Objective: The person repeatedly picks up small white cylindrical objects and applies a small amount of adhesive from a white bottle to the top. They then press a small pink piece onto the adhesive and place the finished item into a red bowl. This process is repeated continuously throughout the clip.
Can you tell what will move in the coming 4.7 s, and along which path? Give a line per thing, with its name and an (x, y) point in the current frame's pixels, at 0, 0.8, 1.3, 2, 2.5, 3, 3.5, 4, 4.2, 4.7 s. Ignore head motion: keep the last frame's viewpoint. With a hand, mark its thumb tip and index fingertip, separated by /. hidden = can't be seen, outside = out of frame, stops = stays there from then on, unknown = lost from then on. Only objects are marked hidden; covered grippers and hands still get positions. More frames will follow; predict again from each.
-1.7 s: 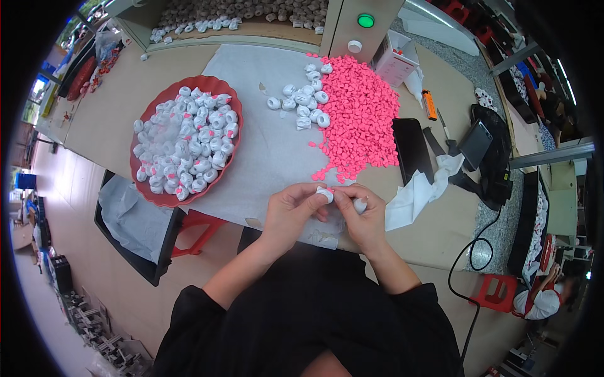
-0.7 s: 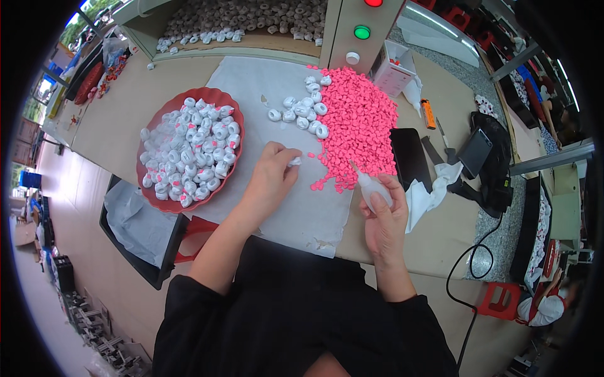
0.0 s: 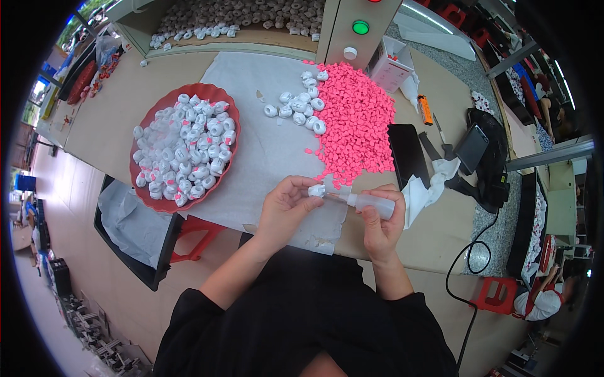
white glue bottle: (373, 204) (369, 206) (366, 207) (368, 207) (368, 208) (368, 209) (381, 194) (341, 189) (333, 188) (365, 202)
small white cylindrical piece: (317, 190) (317, 192) (318, 192) (317, 191) (316, 191) (325, 216) (333, 240) (283, 184) (285, 186) (317, 195)
right hand: (366, 207)/(374, 194) (360, 209)/(369, 196) (355, 211)/(368, 197) (356, 209)/(371, 196) (356, 210)/(371, 197) (357, 210)/(370, 198) (372, 200)/(382, 181) (335, 186)/(333, 176) (330, 186)/(326, 176) (337, 201)/(335, 193)

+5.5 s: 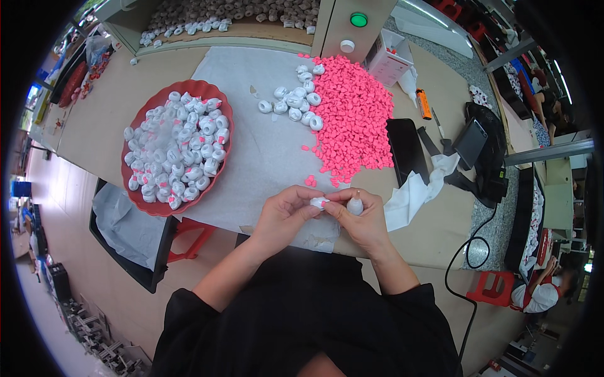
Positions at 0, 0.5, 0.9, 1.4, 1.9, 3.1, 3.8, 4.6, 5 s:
white glue bottle: (355, 205) (347, 217) (355, 205) (354, 203) (348, 212) (369, 187) (368, 202) (364, 203) (362, 205)
small white cylindrical piece: (265, 107) (265, 107) (265, 107) (265, 107) (265, 107) (300, 177) (312, 194) stops
left hand: (318, 208)/(322, 194) (316, 204)/(319, 193) (316, 197)/(321, 189) (316, 196)/(321, 185) (318, 200)/(322, 183) (296, 178)/(303, 167) (315, 203)/(313, 185) stops
right hand: (328, 205)/(328, 199) (326, 208)/(328, 201) (329, 201)/(328, 196) (330, 197)/(327, 194) (327, 203)/(328, 198) (368, 189)/(369, 173) (363, 205)/(370, 191) (357, 207)/(365, 193) (351, 209)/(365, 195)

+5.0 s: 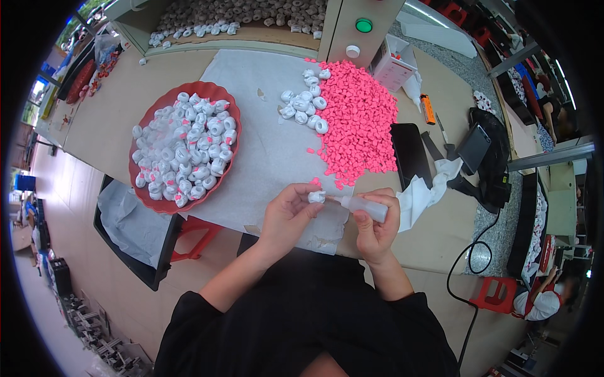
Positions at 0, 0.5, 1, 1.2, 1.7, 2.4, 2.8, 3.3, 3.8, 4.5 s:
white glue bottle: (365, 207) (366, 209) (367, 208) (367, 208) (377, 204) (353, 198) (336, 196) (369, 201) (353, 234) (372, 216)
small white cylindrical piece: (316, 196) (316, 196) (316, 195) (316, 196) (315, 195) (275, 181) (281, 187) (307, 184) stops
small pink piece: hidden hidden hidden hidden hidden hidden (320, 182) (333, 218) (334, 222) (341, 204)
left hand: (320, 206)/(319, 188) (320, 206)/(317, 188) (319, 205)/(318, 188) (319, 206)/(318, 188) (318, 207)/(318, 188) (278, 191)/(275, 175) (285, 196)/(282, 181) (306, 191)/(306, 178) stops
right hand: (354, 211)/(368, 197) (354, 212)/(368, 199) (356, 211)/(369, 198) (356, 211)/(369, 198) (371, 206)/(379, 195) (335, 198)/(342, 184) (329, 193)/(328, 184) (351, 194)/(350, 188) (344, 231)/(343, 222) (359, 215)/(357, 204)

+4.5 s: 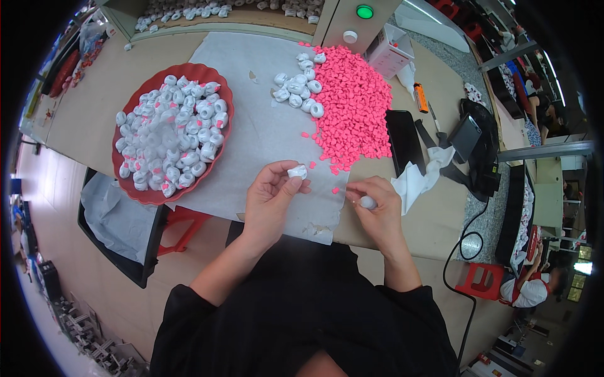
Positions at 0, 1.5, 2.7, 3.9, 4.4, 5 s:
white glue bottle: (367, 202) (349, 190) (346, 192) (353, 192) (353, 181) (374, 182)
small white cylindrical piece: (297, 172) (312, 189) (311, 183) (222, 136) hidden hidden
small white cylindrical piece: (281, 95) (281, 95) (281, 95) (281, 95) (281, 100) (312, 176)
small pink piece: (336, 189) (316, 191) (314, 183) (227, 136) hidden hidden
left hand: (298, 180)/(297, 164) (308, 194)/(316, 180) (311, 188)/(315, 174) (237, 148)/(231, 127) (279, 112)/(277, 98) (316, 188)/(315, 167)
right hand: (354, 201)/(352, 190) (322, 190)/(321, 184) (322, 189)/(320, 184) (330, 188)/(335, 175) (356, 175)/(353, 166) (372, 183)/(376, 169)

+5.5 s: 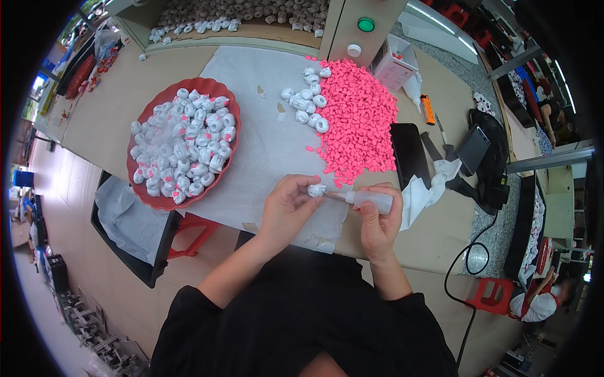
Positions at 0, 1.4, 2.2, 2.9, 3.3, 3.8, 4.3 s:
white glue bottle: (370, 200) hidden (367, 204) (392, 192) (363, 189) (329, 182) (361, 202)
small white cylindrical piece: (317, 189) (316, 190) (316, 191) (334, 233) (277, 178) (274, 183) (318, 193)
left hand: (319, 201)/(318, 182) (320, 200)/(317, 182) (319, 202)/(318, 184) (327, 237)/(335, 223) (284, 188)/(277, 171) (282, 194)/(277, 177) (318, 203)/(321, 185)

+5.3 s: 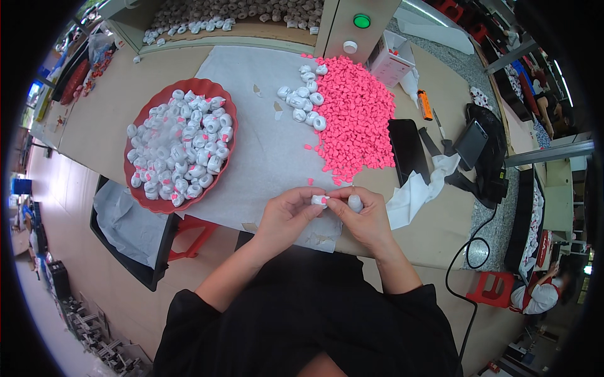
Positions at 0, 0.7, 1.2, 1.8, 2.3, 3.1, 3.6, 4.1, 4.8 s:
white glue bottle: (355, 203) (349, 209) (356, 198) (350, 211) (351, 214) (357, 196) (379, 191) (374, 199) (367, 200)
small white cylindrical piece: hidden hidden hidden hidden hidden (298, 95) (309, 179) (313, 185) (314, 188)
left hand: (318, 208)/(324, 193) (320, 200)/(324, 188) (326, 198)/(333, 185) (326, 201)/(333, 187) (327, 203)/(335, 188) (296, 114)/(297, 98) (306, 180)/(312, 168) (317, 197)/(319, 177) (317, 199)/(318, 179)
right hand: (329, 203)/(329, 198) (330, 203)/(330, 196) (334, 195)/(330, 193) (331, 203)/(333, 197) (334, 204)/(334, 199) (358, 192)/(355, 178) (387, 189)/(383, 175) (369, 201)/(375, 188) (360, 202)/(367, 191)

